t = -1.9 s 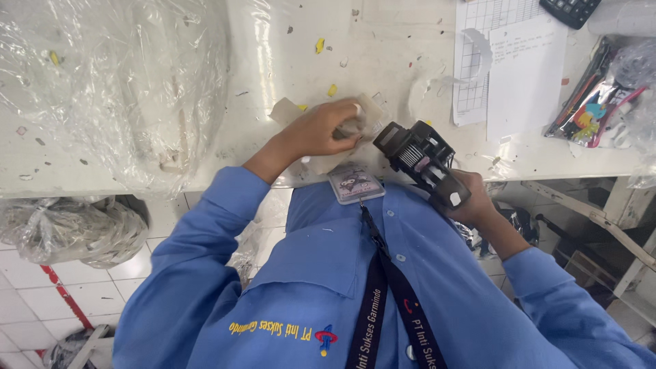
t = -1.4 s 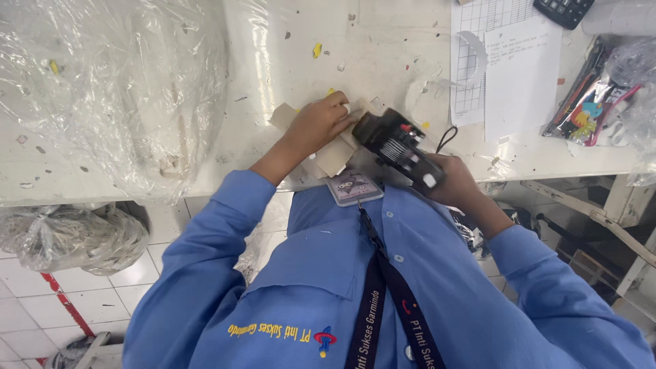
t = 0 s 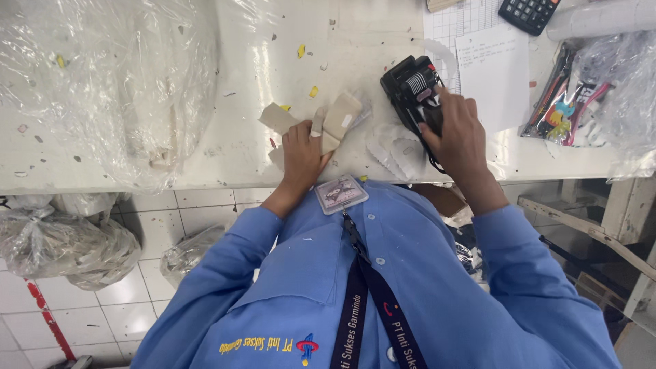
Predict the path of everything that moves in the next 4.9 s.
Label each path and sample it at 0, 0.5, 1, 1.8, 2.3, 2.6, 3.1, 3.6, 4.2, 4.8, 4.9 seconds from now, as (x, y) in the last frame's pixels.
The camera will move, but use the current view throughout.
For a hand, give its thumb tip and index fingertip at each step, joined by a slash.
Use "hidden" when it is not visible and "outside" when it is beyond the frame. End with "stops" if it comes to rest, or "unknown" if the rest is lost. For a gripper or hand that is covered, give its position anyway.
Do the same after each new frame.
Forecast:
black label gun: (415, 94) (415, 90) (364, 108) (377, 116) (384, 124) (383, 96) (387, 125) (394, 111) hidden outside outside
narrow beige fabric bundle: (323, 128) (321, 110) (306, 117) (311, 111) (314, 112) (308, 104) (311, 109) (312, 105) (310, 198) stops
white label backing strip: (395, 152) (389, 145) (401, 79) (402, 78) (404, 82) (400, 68) (407, 79) (405, 75) hidden hidden hidden
left hand: (337, 152)/(319, 133) (323, 108)/(317, 115) (324, 91)/(316, 96) (330, 91)/(320, 95) (331, 85)/(320, 94) (331, 102)/(321, 103) (332, 85)/(324, 90) (321, 101)/(318, 91) (442, 233)/(427, 153) (408, 262)/(364, 254) (406, 265)/(361, 258)
right hand: (422, 130)/(439, 100) (409, 148)/(429, 138) (391, 167)/(403, 156) (415, 173)/(418, 155) (416, 180)/(424, 162) (391, 159)/(406, 155) (409, 185)/(419, 165) (419, 174)/(429, 155) (545, 264)/(521, 219) (486, 282)/(454, 273) (487, 277)/(456, 279)

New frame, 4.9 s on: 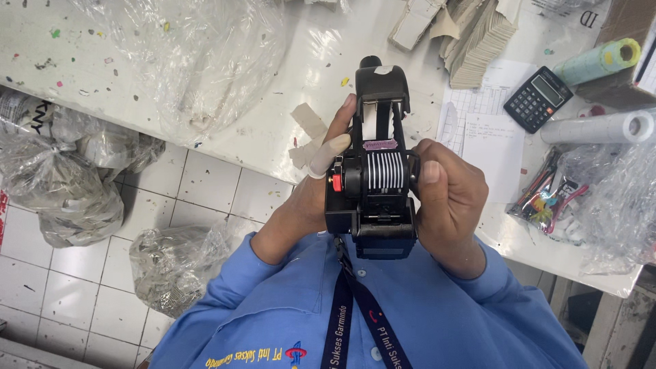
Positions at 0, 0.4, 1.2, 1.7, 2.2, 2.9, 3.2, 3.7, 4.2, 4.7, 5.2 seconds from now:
black label gun: (376, 166) (387, 165) (407, 159) (433, 184) (517, 68) (444, 50) (448, 60) stops
white label backing strip: hidden hidden hidden hidden (407, 193) (410, 167) (394, 137) (384, 222) hidden hidden hidden
left hand: (379, 195)/(351, 142) (384, 197)/(360, 141) (401, 203)/(384, 139) (414, 251)/(416, 131) (406, 228)/(413, 241) (391, 250)/(441, 252) (356, 127)/(378, 124) (386, 191)/(389, 185) (428, 130)/(471, 148) (374, 105)/(442, 97) (372, 76)/(455, 78)
right hand: (434, 165)/(413, 193) (435, 170)/(422, 203) (449, 178)/(430, 181) (468, 199)/(457, 189) (486, 106)/(530, 95) (434, 93)/(458, 79) (394, 187)/(385, 179) (472, 299)/(475, 297) (400, 204)/(420, 169) (387, 210)/(402, 193) (496, 171)/(497, 168)

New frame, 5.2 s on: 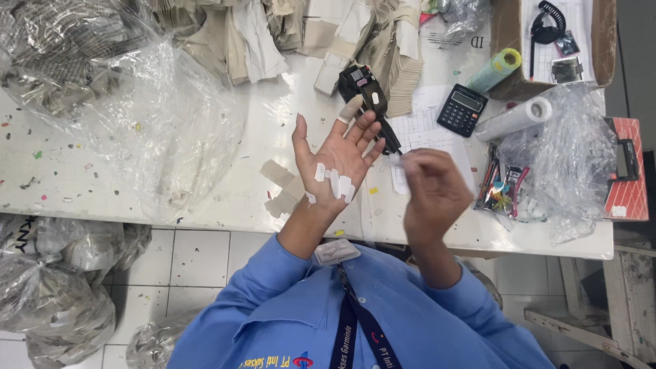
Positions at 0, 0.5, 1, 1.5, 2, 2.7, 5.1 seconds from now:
left hand: (298, 123)/(359, 111) (313, 115)/(379, 104) (299, 112)/(347, 98) (302, 149)/(362, 112) (276, 138)/(265, 117) (264, 130)/(316, 107) (194, 197)/(165, 193)
right hand: (405, 167)/(404, 165) (357, 188)/(355, 182) (424, 152)/(427, 150) (339, 203)/(338, 196) (323, 209)/(327, 195) (318, 231)/(317, 207) (365, 224)/(363, 244)

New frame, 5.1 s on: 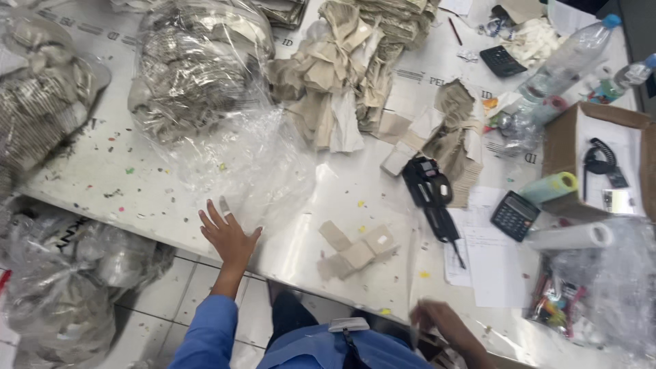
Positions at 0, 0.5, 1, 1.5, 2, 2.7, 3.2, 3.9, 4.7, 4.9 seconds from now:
black label gun: (429, 195) (429, 195) (429, 195) (429, 195) (429, 195) (429, 195) (429, 195) (429, 195) (421, 221) (407, 280)
narrow beige fabric bundle: (357, 252) (357, 252) (357, 252) (357, 252) (357, 252) (357, 252) (357, 252) (280, 207) stops
wide beige fabric bundle: hidden hidden hidden (253, 205) (344, 217) (401, 238) (404, 235) (363, 238) (354, 248) (349, 247)
clear plastic bag of fabric bundles: (215, 103) (216, 106) (188, 84) (183, 98) (289, 181) stops
left hand: (260, 237)/(239, 228) (171, 194)/(178, 203) (183, 229)/(175, 232) (106, 124)/(96, 117) (334, 256)/(326, 208) (400, 275)/(371, 243) (375, 271)/(369, 218) (305, 232)/(294, 217) (365, 289)/(370, 254) (365, 268)/(366, 261)
right hand: (417, 310)/(410, 329) (217, 175)/(203, 150) (227, 80)/(211, 78) (276, 193)/(261, 190) (351, 227)/(368, 210) (425, 219)/(429, 218) (420, 222)/(442, 210) (396, 284)/(382, 272) (420, 250)/(427, 245) (411, 316)/(412, 297)

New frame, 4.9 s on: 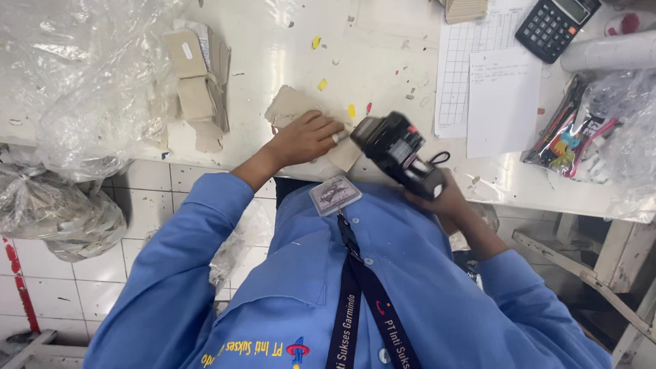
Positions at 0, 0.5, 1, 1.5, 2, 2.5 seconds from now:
black label gun: (398, 154) (388, 188) (410, 183) (425, 122) stops
left hand: (339, 151)/(340, 139) (348, 147)/(335, 147) (346, 149)/(336, 151) (341, 150)/(330, 153) (345, 150)/(337, 145) (345, 153)/(335, 152)
right hand: (402, 198)/(404, 174) (407, 223)/(409, 204) (419, 222)/(423, 201) (392, 152)/(410, 140) (380, 169)/(379, 163) (376, 171)/(375, 169)

